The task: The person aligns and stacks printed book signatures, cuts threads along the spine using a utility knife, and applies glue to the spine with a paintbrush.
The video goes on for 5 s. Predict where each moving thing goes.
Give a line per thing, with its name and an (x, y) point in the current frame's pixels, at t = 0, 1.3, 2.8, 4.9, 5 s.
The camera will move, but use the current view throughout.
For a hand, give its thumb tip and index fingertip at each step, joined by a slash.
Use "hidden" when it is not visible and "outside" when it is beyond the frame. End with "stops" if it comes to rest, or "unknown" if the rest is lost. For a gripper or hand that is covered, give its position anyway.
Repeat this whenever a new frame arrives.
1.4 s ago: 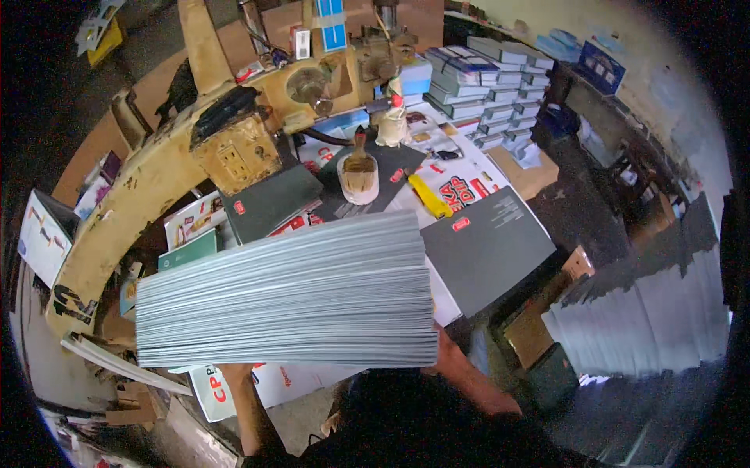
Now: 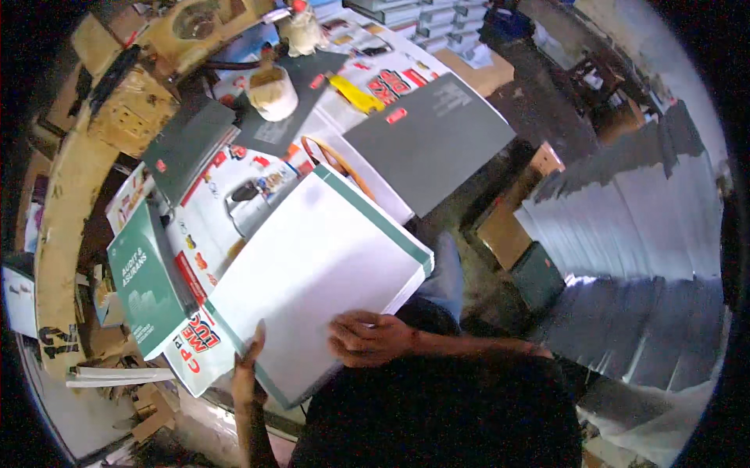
stack of sewn book signatures: (314, 281) (270, 247) (272, 243) (255, 250) (252, 244)
left hand: (232, 337)/(248, 322) (225, 318)/(207, 308) (259, 301)/(232, 284) (238, 306)/(176, 269) (240, 308)/(176, 270)
right hand: (344, 349)/(330, 343) (336, 247)/(342, 175) (268, 228)/(216, 116) unknown

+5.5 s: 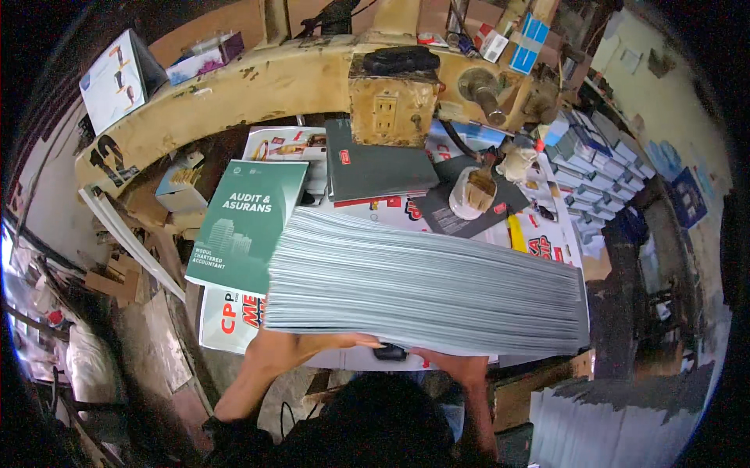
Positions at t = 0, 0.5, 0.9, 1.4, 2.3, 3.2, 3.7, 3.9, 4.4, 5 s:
stack of sewn book signatures: (424, 289) (422, 292) (416, 274) (394, 308) (390, 303) (401, 305) (400, 327) (394, 328) (391, 325) (410, 336)
left hand: (353, 345)/(337, 300) (394, 339)/(453, 181) (338, 308)/(330, 205) (334, 330)/(306, 302) (310, 327)/(282, 301) (320, 319)/(285, 290) (281, 326)/(276, 305) (297, 369)/(297, 354) (300, 361)/(310, 359) (298, 354)/(296, 295)
right hand: (412, 350)/(436, 318) (408, 350)/(431, 314) (452, 351)/(488, 307) (473, 343)/(499, 274) (443, 336)/(495, 290) (457, 330)/(500, 289) (444, 307)/(457, 291) (462, 312)/(477, 316) (454, 380)/(455, 370) (511, 363)/(511, 302)

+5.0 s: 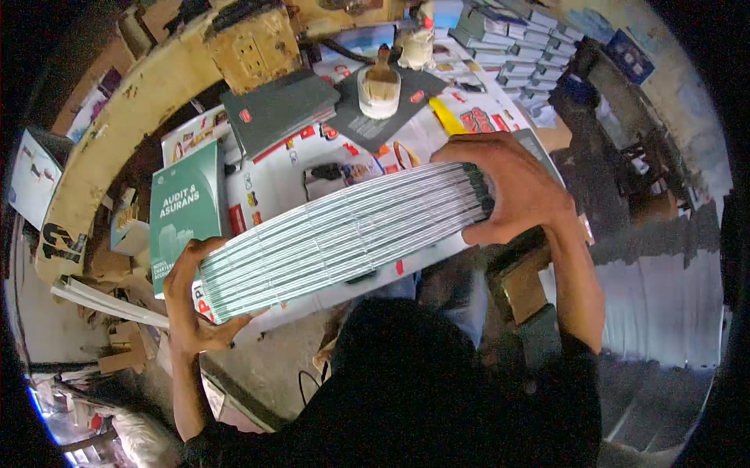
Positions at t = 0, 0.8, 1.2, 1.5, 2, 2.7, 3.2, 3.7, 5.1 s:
stack of sewn book signatures: (342, 236) (346, 235) (356, 235) (330, 222) (325, 222) (346, 241) (344, 237) (353, 243) (357, 243)
left hand: (252, 305)/(222, 246) (291, 312)/(264, 285) (294, 304)/(259, 282) (287, 264)/(233, 254) (287, 274)/(231, 251) (273, 306)/(241, 285) (263, 308)/(233, 291) (267, 317)/(239, 302) (267, 316)/(241, 308)
right hand: (475, 230)/(442, 165) (476, 212)/(429, 133) (445, 240)/(460, 180) (312, 302)/(288, 289) (321, 266)/(302, 257) (385, 259)/(372, 220) (428, 213)/(421, 199) (454, 251)/(480, 188) (468, 184)/(480, 145)

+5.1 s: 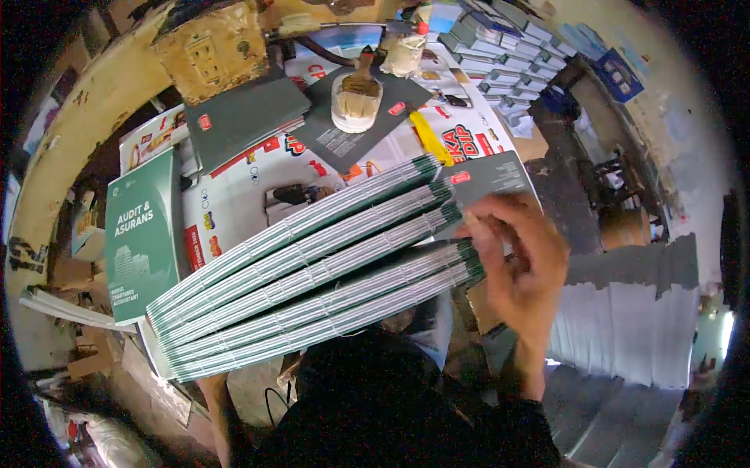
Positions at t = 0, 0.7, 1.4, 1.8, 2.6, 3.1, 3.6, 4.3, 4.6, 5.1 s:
stack of sewn book signatures: (322, 267) (321, 274) (304, 286) (305, 285) (306, 286) (302, 289) (313, 290) (317, 297) (318, 292) (311, 288)
left hand: (231, 343)/(203, 336) (231, 347)/(204, 343) (225, 309)/(190, 306) (239, 309)/(200, 305) (233, 302)/(198, 301) (229, 305)/(203, 303) (224, 304)/(204, 302) (201, 313)/(179, 307) (199, 314)/(182, 304) (202, 318)/(174, 315)
right hand: (457, 248)/(477, 204) (453, 222)/(451, 205) (377, 286)/(356, 262) (242, 336)/(218, 325) (275, 345)/(240, 331) (316, 292)/(301, 272) (288, 261)/(255, 257) (355, 250)/(347, 232) (348, 255)/(336, 241) (429, 206)/(419, 190)

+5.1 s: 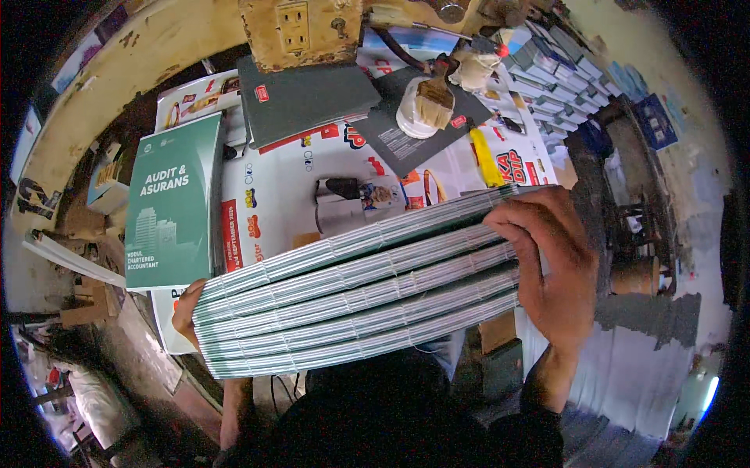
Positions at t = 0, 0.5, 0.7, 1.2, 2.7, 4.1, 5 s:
stack of sewn book signatures: (357, 290) (360, 291) (356, 290) (370, 284) (375, 287) (357, 295) (348, 298)
left hand: (235, 303)/(202, 295) (243, 297)/(207, 295) (240, 298)/(206, 295) (216, 294)/(187, 289) (220, 301)/(191, 288) (239, 295)/(219, 281) (256, 304)/(224, 282)
right hand: (505, 238)/(502, 223) (427, 272)/(425, 256) (426, 272)/(426, 256) (571, 209)/(571, 185) (527, 203)/(527, 186) (416, 240)/(392, 234) (324, 280)/(278, 264)

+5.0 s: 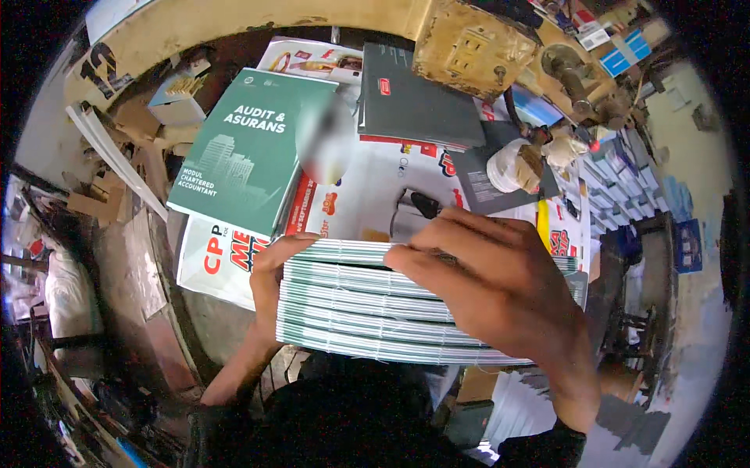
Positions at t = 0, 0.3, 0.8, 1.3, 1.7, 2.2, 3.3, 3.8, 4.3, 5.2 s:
stack of sewn book signatures: (422, 304) (420, 301) (419, 303) (427, 302) (425, 293) (430, 294) (430, 300) (442, 290) (428, 295) (388, 307)
left hand: (326, 277)/(305, 243) (323, 279)/(308, 242) (328, 282)/(304, 243) (322, 256)/(287, 215) (351, 334)/(316, 290) (306, 319)/(258, 277) (337, 304)/(288, 246) (334, 323)/(261, 255) (305, 271)/(325, 271) (287, 315)/(289, 268)
right hand: (435, 281)/(406, 250) (424, 280)/(404, 254) (518, 221)/(509, 202) (545, 396)/(563, 273) (513, 350)/(554, 306) (493, 336)/(540, 286) (443, 345)/(476, 232) (460, 320)/(474, 262) (439, 345)/(434, 327) (429, 393)/(440, 351)

